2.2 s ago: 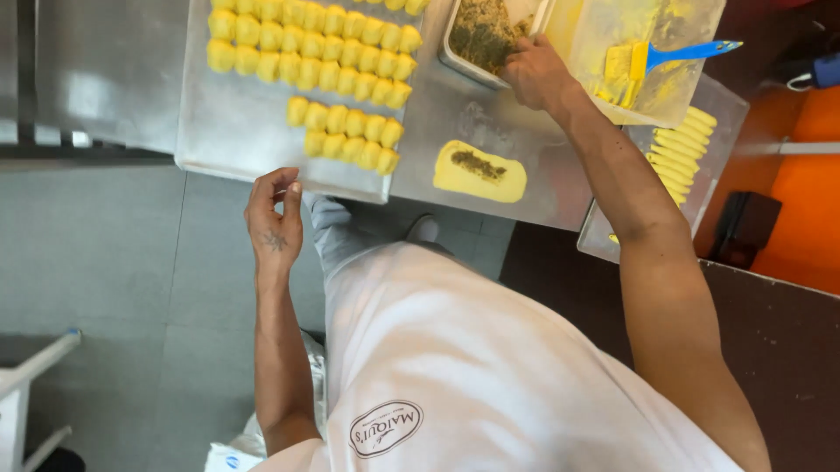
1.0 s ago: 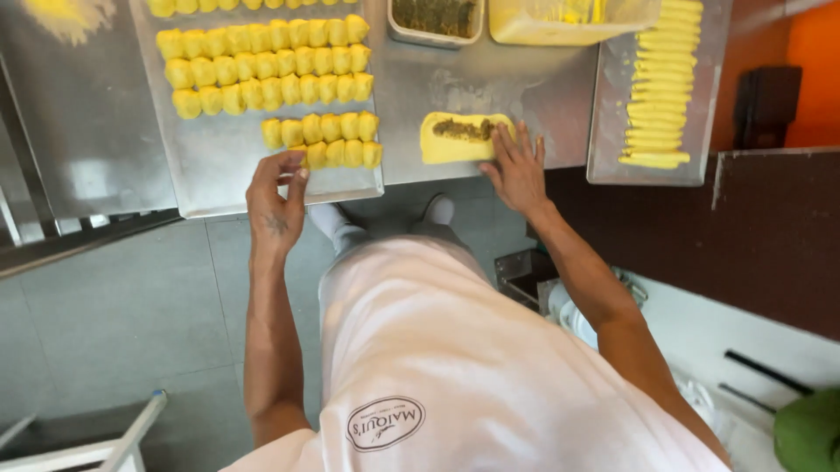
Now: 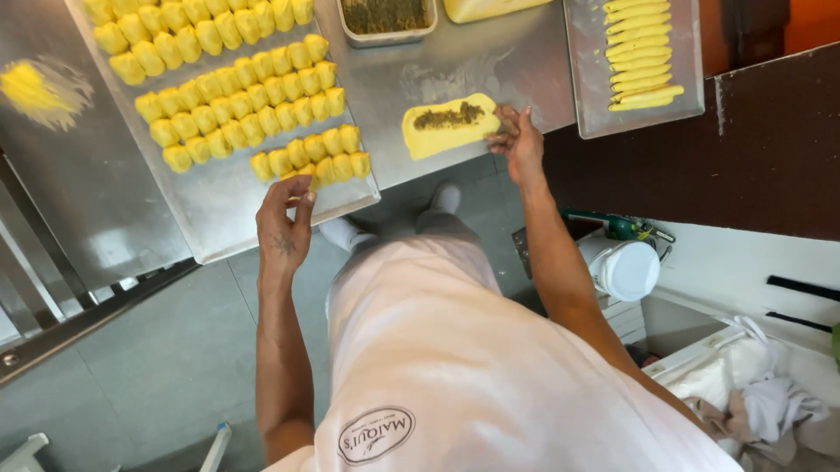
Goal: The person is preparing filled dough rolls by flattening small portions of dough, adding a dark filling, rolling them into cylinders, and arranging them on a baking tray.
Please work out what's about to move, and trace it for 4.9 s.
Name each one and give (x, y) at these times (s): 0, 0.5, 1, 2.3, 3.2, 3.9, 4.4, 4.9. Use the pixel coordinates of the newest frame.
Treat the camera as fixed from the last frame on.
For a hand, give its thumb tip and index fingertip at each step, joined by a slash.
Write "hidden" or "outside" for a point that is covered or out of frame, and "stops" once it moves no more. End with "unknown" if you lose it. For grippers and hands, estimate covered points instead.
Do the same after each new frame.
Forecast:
yellow dough piece with dark filling: (450, 126) (450, 126) (450, 126) (458, 131) (468, 125) (487, 129) (497, 138) (505, 127)
left hand: (313, 195)/(311, 181) (398, 157)/(393, 144) (387, 173)/(381, 161) (425, 147)/(428, 130) (455, 127)/(425, 103) (497, 186)/(466, 156) (504, 196)/(485, 171) (513, 196)/(492, 165)
right hand: (530, 109)/(502, 110) (498, 143)/(495, 119) (491, 103)/(473, 75) (451, 167)/(470, 124) (527, 134)/(527, 116) (527, 138)/(523, 128) (507, 174)/(488, 154) (528, 152)/(505, 132)

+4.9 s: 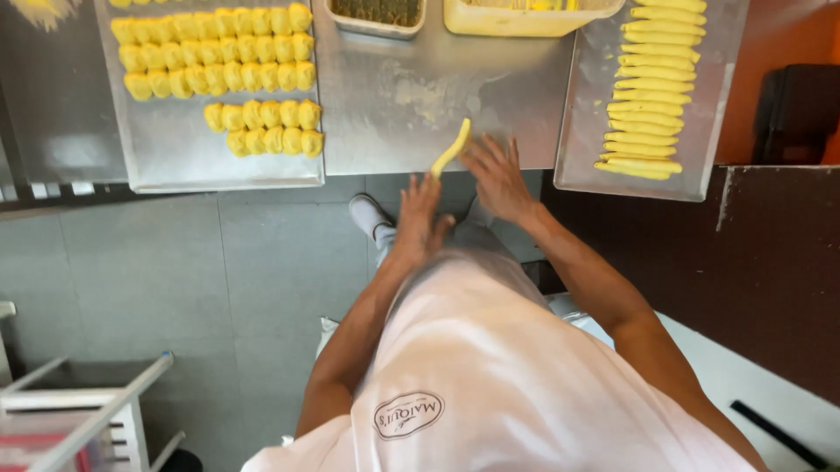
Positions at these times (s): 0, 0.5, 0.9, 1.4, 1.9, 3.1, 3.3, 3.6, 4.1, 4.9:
yellow dough piece with dark filling: (453, 148) (462, 166) (622, 157) (661, 151) hidden hidden hidden (641, 152) stops
yellow dough portion: (214, 117) (214, 117) (214, 117) (214, 117) (214, 117) (390, 182) (418, 147) (442, 138) (448, 138) (433, 134)
left hand: (452, 222)/(438, 184) (457, 189)/(447, 171) (607, 168)/(611, 147) (638, 160)/(641, 149) (313, 120)/(306, 108) (397, 182)/(390, 167) (419, 151)/(417, 135) (438, 127)/(441, 121) (437, 128)/(437, 124) (432, 135)/(429, 128)
right hand: (482, 183)/(458, 155) (491, 163)/(476, 155) (638, 165)/(638, 148) (691, 163)/(699, 148) (512, 29)/outside (506, 21)/(516, 1) (511, 28)/(509, 9) (477, 126)/(460, 127) (448, 183)/(452, 155) (418, 168)/(431, 135)

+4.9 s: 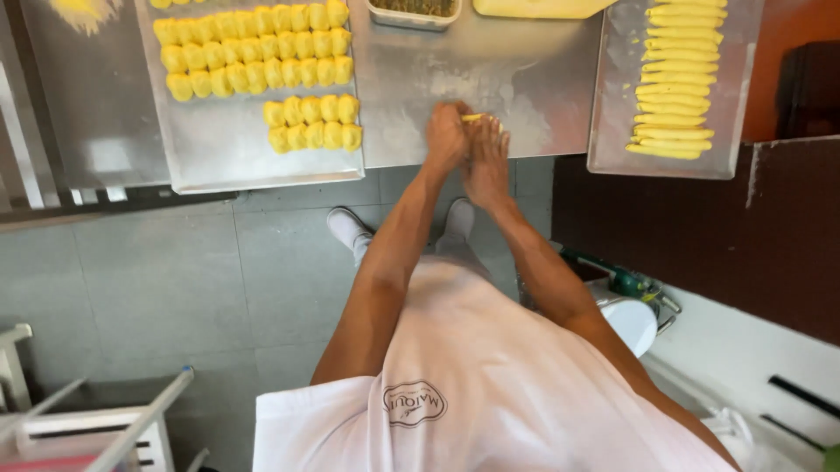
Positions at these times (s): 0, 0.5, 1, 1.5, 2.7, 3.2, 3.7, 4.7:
yellow dough portion: (471, 121) (450, 126) (460, 120) (509, 116) (472, 114) (463, 111) (465, 117) (457, 105)
left hand: (472, 121)/(469, 114) (415, 119)/(407, 109) (434, 128)/(421, 107) (504, 102)/(497, 89) (475, 106)/(472, 101) (431, 112)/(428, 107) (446, 100)/(447, 82) (449, 68)/(424, 57)
right hand: (459, 155)/(475, 120) (396, 159)/(405, 121) (468, 164)/(486, 131) (536, 158)/(549, 144) (467, 144)/(488, 108) (425, 140)/(447, 105) (432, 155)/(432, 126) (458, 76)/(475, 46)

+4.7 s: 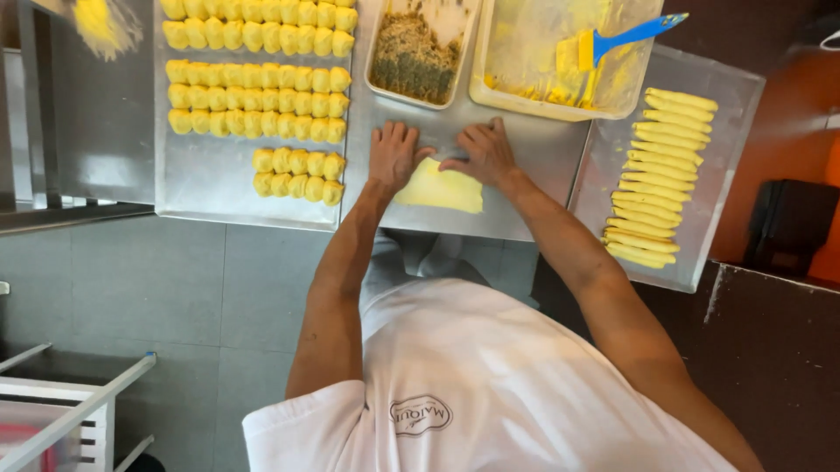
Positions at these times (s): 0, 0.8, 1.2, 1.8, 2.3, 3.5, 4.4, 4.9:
left hand: (434, 157)/(413, 143) (416, 142)/(396, 108) (394, 145)/(391, 126) (280, 289)/(277, 272) (311, 298)/(314, 281) (215, 192)/(225, 186) (275, 182)/(286, 178) (259, 187)/(269, 183)
right hand: (439, 169)/(459, 146) (428, 112)/(428, 104) (446, 146)/(433, 111) (415, 193)/(407, 170) (462, 217)/(447, 191) (460, 210)/(447, 182) (427, 212)/(440, 182) (409, 197)/(429, 172)

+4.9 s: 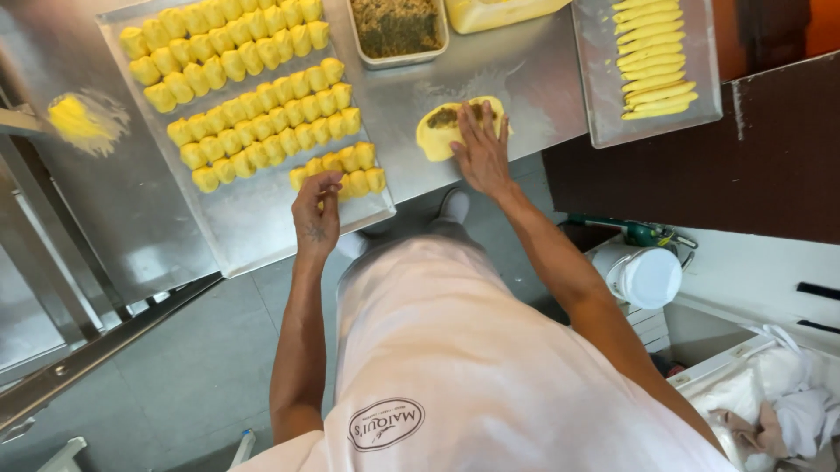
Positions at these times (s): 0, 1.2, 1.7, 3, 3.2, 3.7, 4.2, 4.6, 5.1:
yellow dough portion: (459, 128) (467, 117) (473, 123) (496, 147) (488, 147) (655, 69) (659, 76) stops
left hand: (329, 187)/(338, 177) (466, 120)/(434, 104) (486, 135)/(454, 114) (510, 180)/(498, 155) (502, 174)/(497, 153) (673, 71)/(679, 57) (591, 111)/(590, 94) (294, 213)/(283, 210) (318, 192)/(304, 198)
right hand: (453, 142)/(460, 110) (531, 175)/(520, 153) (572, 114)/(565, 105) (538, 138)/(521, 120) (538, 139)/(529, 134) (719, 59)/(727, 37) (664, 39)/outside (535, 2)/outside (531, 10)/outside

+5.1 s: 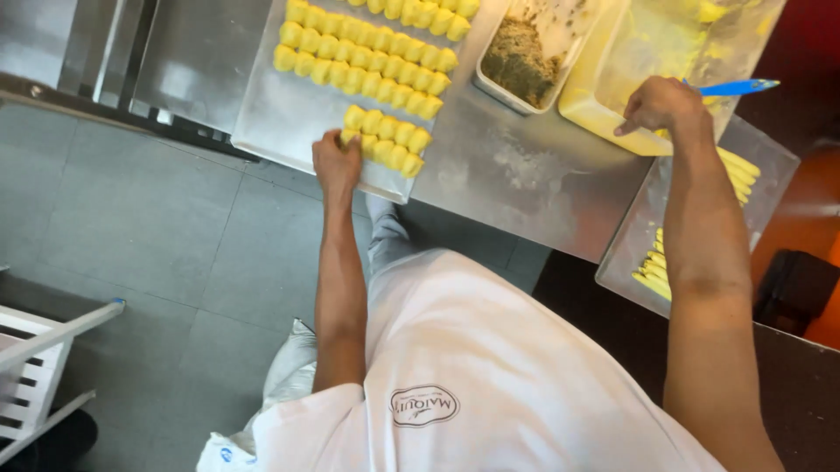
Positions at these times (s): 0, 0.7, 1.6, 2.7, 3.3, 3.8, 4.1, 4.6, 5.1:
yellow dough portion: (349, 139) (528, 202) (532, 207) (509, 187) (504, 195) (518, 193) (514, 197) (514, 181) (507, 175)
left hand: (353, 134)/(338, 131) (534, 190)/(534, 189) (522, 200)/(527, 189) (454, 189)/(461, 175) (488, 150)/(496, 140) (516, 193)/(517, 186) (516, 182)/(512, 173) (515, 133)/(501, 114) (506, 124)/(502, 91)
right hand: (617, 131)/(632, 117) (568, 232)/(556, 210) (514, 236)/(538, 214) (501, 229)/(518, 205) (419, 192)/(448, 170) (524, 212)/(546, 189) (516, 184)/(534, 186) (535, 161)/(562, 145) (529, 95)/(530, 89)

